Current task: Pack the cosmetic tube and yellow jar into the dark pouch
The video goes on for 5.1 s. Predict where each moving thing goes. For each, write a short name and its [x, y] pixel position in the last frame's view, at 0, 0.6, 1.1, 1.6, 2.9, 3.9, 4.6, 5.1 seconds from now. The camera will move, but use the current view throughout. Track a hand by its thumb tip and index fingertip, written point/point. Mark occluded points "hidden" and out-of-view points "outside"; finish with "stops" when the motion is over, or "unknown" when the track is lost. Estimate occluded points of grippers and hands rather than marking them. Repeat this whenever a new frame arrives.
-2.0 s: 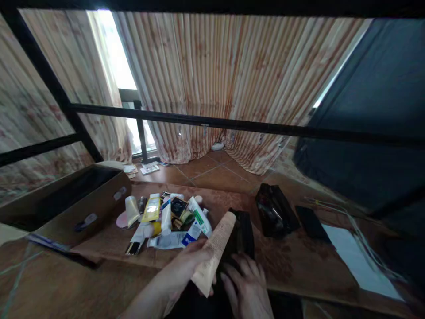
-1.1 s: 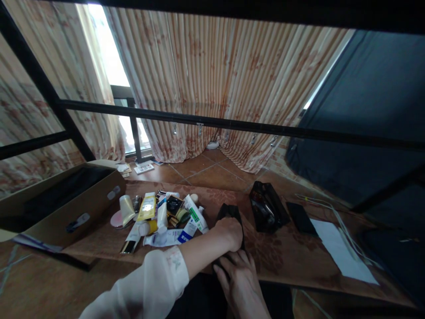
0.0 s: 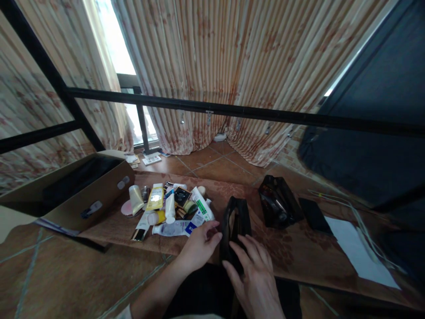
round yellow jar: [189, 206] [189, 206] [189, 206] [189, 206] [189, 206] [234, 248] [250, 230] [245, 246]
left hand: [220, 233]/[221, 225] [198, 238]/[200, 228] [194, 238]/[195, 225] [195, 236]/[195, 226] [190, 237]/[195, 224] [213, 236]/[209, 222] [222, 241]/[224, 219] [221, 247]/[225, 223]
right hand: [229, 261]/[230, 244] [217, 283]/[208, 276] unknown

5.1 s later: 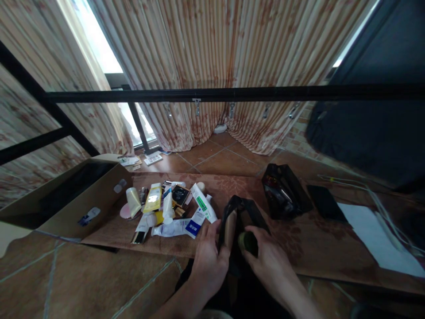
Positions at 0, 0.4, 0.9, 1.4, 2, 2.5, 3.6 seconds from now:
round yellow jar: [248, 243] hidden hidden hidden hidden hidden [243, 224]
left hand: [221, 247]/[223, 221] [222, 245]/[225, 220] [224, 248]/[227, 223] [224, 242]/[225, 221] [232, 241]/[227, 221] [231, 238]/[224, 217] [231, 269]/[227, 228]
right hand: [248, 249]/[245, 229] [246, 241]/[237, 232] [245, 220]/[238, 210] [235, 229]/[240, 220] [245, 223]/[243, 212] [258, 235]/[263, 220] [250, 273]/[249, 250]

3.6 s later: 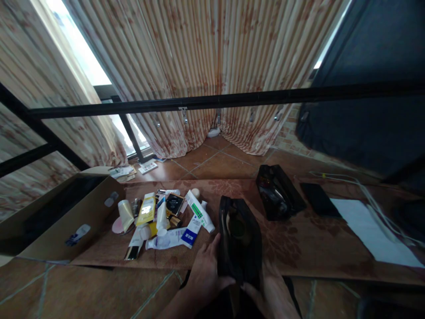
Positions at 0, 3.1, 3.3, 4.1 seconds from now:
dark mesh pouch: [240, 239] [239, 221] [239, 221] [238, 224]
left hand: [230, 278]/[223, 235] [225, 263]/[223, 234] [224, 262]/[223, 236] [233, 263]/[223, 235]

